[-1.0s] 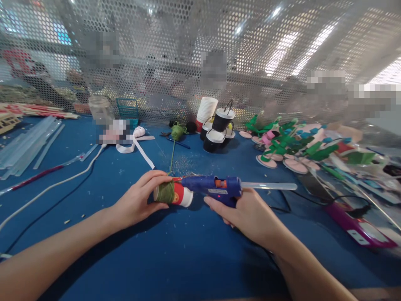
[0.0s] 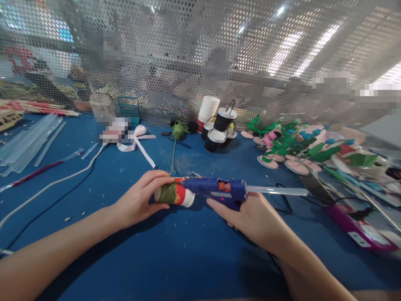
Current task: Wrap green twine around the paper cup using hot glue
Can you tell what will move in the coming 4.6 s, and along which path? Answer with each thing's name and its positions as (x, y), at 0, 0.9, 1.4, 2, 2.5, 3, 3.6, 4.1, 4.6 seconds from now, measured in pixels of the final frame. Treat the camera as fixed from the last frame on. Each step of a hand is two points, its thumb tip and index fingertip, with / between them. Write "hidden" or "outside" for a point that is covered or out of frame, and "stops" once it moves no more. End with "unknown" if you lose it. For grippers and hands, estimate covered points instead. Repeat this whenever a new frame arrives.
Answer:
red and white paper cup wrapped in green twine: (175, 194) (174, 194) (173, 190) (176, 194) (174, 190) (174, 191) (175, 192) (179, 196) (184, 202)
blue hot glue gun: (219, 189) (218, 191) (218, 192) (218, 187) (217, 178) (214, 158) (218, 165) stops
left hand: (166, 200)/(174, 181) (166, 199)/(174, 181) (169, 201)/(171, 177) (169, 203)/(176, 184) (167, 200)/(173, 180) (165, 200)/(173, 182) (166, 201)/(175, 185) (173, 208)/(175, 180) (176, 216)/(180, 189)

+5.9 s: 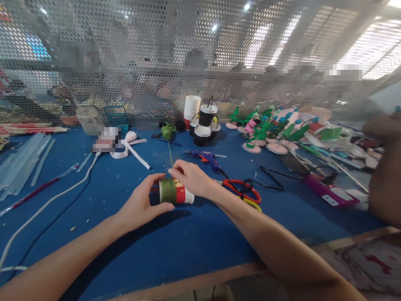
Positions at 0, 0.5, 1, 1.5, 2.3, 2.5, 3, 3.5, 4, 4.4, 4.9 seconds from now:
red and white paper cup wrapped in green twine: (176, 191) (175, 193) (176, 194) (178, 196) (177, 193) (175, 190) (175, 188) (169, 183) (169, 185) (170, 187) (170, 188)
blue hot glue gun: (206, 158) (206, 158) (206, 158) (206, 158) (206, 158) (206, 156) (207, 142) (203, 167) (202, 170) (202, 172) (203, 174)
left hand: (173, 204)/(166, 176) (172, 201)/(170, 182) (172, 204)/(173, 183) (173, 207)/(178, 184) (171, 205)/(172, 187) (169, 201)/(170, 184) (168, 200)/(170, 185) (161, 193)/(166, 182) (161, 193)/(166, 181) (163, 196)/(166, 181) (163, 196)/(166, 180)
right hand: (169, 170)/(177, 176) (167, 172)/(175, 179) (167, 172)/(174, 178) (162, 172)/(168, 176) (206, 139)/(209, 147) (206, 164)/(220, 163) (209, 156)/(209, 153) (196, 179)/(199, 184) (194, 183)/(203, 190) (194, 184)/(202, 191) (196, 186)/(203, 193)

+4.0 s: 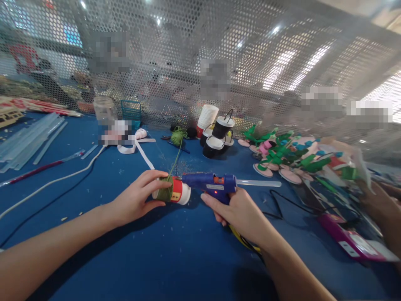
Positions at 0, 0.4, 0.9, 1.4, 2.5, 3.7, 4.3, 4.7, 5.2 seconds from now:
blue hot glue gun: (212, 183) (212, 186) (213, 188) (213, 192) (211, 197) (216, 189) (216, 192) (214, 195) (213, 197)
right hand: (201, 195)/(209, 205) (201, 196)/(208, 206) (202, 199)/(209, 209) (203, 203)/(214, 215) (204, 207)/(206, 213) (205, 199)/(215, 211) (205, 202)/(212, 211) (205, 205)/(207, 211) (205, 208)/(204, 210)

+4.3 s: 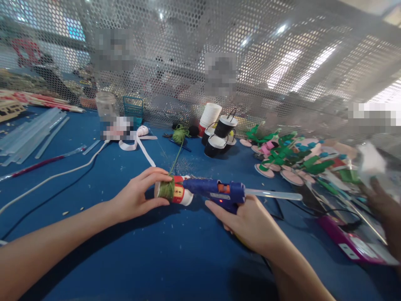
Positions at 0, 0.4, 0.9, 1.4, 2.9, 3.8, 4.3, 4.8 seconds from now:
red and white paper cup wrapped in green twine: (174, 191) (173, 189) (173, 188) (173, 188) (179, 199) (185, 204) stops
blue hot glue gun: (217, 191) (216, 194) (215, 195) (223, 181) (220, 171) stops
left hand: (167, 199)/(171, 181) (168, 196)/(170, 178) (167, 194)/(170, 177) (168, 194)/(169, 177) (171, 209)/(179, 192) (175, 218)/(180, 195) (174, 216)/(182, 199) (172, 212)/(182, 204)
right hand: (206, 200)/(212, 210) (206, 203)/(208, 209) (206, 206)/(204, 208) (207, 195)/(211, 204) (174, 169)/(177, 174) (179, 168)/(183, 175) (175, 175)/(183, 181) (175, 177)/(182, 184)

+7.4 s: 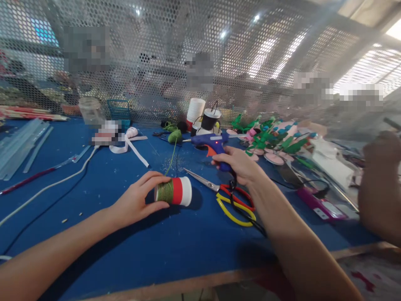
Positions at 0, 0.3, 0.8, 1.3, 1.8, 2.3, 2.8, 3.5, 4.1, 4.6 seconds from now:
red and white paper cup wrapped in green twine: (174, 191) (171, 189) (168, 185) (169, 185) (169, 187) (168, 186) (168, 185) (168, 185) (171, 190) (172, 189)
blue hot glue gun: (210, 145) (210, 158) (206, 174) (207, 178) (208, 183) stops
left hand: (167, 200)/(170, 180) (164, 199)/(168, 179) (160, 193)/(167, 180) (160, 193)/(168, 181) (160, 195)/(167, 179) (162, 195)/(167, 178) (164, 193)/(165, 174) (164, 194)/(165, 175) (163, 199)/(170, 182) (164, 199)/(169, 180)
right hand: (211, 157)/(213, 157) (203, 174)/(201, 179) (195, 188)/(207, 199) (197, 190)/(206, 199) (202, 200)/(200, 201) (199, 197)/(201, 199) (201, 200)/(211, 210) (200, 199)/(208, 206) (204, 193)/(200, 199) (210, 197)/(197, 202)

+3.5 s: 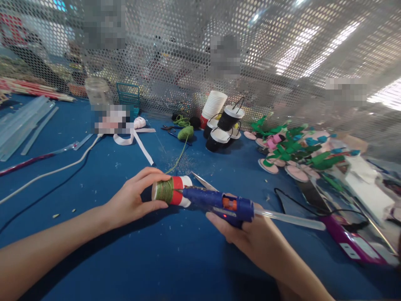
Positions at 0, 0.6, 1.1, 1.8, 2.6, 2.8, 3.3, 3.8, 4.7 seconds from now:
blue hot glue gun: (222, 205) (222, 200) (223, 200) (221, 205) (222, 205) (222, 203) (220, 198) (222, 166) hidden
left hand: (166, 200)/(170, 178) (165, 206)/(175, 188) (166, 207)/(175, 185) (167, 201)/(169, 178) (168, 201)/(170, 179) (167, 202)/(171, 180) (166, 206)/(175, 188) (165, 205)/(174, 187) (161, 204)/(174, 191)
right hand: (208, 215)/(216, 224) (215, 209)/(206, 212) (220, 213)/(202, 214) (208, 215)/(214, 220) (209, 214)/(212, 222) (209, 213)/(210, 217) (214, 209)/(206, 214) (214, 175)/(218, 176) (197, 157)/(198, 170)

